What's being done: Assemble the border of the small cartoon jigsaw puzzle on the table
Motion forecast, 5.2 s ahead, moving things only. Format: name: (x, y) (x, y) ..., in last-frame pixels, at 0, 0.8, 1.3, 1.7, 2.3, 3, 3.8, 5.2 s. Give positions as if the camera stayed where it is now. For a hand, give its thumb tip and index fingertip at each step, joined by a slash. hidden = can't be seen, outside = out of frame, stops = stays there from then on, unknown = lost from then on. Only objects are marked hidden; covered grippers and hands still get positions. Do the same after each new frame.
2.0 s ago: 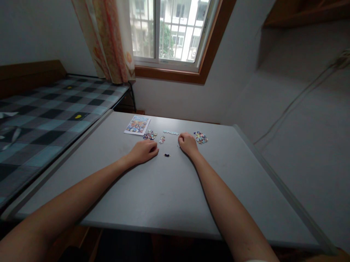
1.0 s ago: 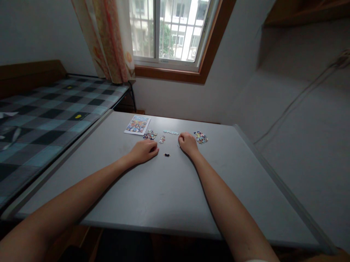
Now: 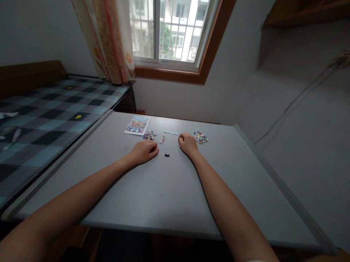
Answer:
purple and white puzzle piece: hidden hidden hidden (141, 138) (141, 138) (150, 136) (159, 143) (160, 141)
left hand: (158, 150)/(153, 153) (155, 143)/(153, 146) (145, 138)/(145, 136) (145, 140)/(145, 136) (146, 139)/(145, 138) (152, 137)/(149, 135) (159, 143)/(156, 143) (159, 145)/(157, 140)
right hand: (181, 138)/(178, 140) (181, 138)/(178, 140) (181, 138)/(178, 140) (181, 138)/(178, 140) (181, 138)/(179, 140) (182, 138)/(179, 141) (158, 146)/(157, 142) (160, 143)/(157, 140)

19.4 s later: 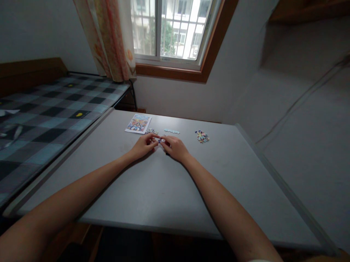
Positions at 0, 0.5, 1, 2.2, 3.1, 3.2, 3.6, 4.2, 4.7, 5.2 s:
left hand: (159, 143)/(160, 139) (160, 143)/(159, 138) (159, 143)/(159, 139) (159, 143)/(160, 140) (160, 143)/(158, 145) stops

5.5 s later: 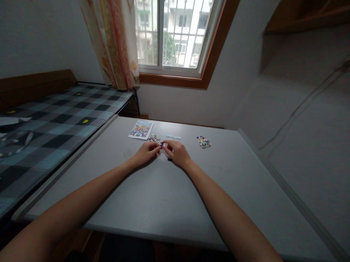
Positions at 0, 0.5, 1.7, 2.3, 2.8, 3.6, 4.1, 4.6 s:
purple and white puzzle piece: (163, 145) (163, 145) (163, 145) (163, 143) (162, 144) (163, 142) (182, 144) (181, 155)
right hand: (164, 147)/(162, 144) (164, 148)/(161, 144) (164, 148)/(162, 144) (165, 147)/(162, 144) (165, 146)/(164, 146) (167, 145)/(165, 142) (185, 146)/(184, 145) (184, 157)/(183, 156)

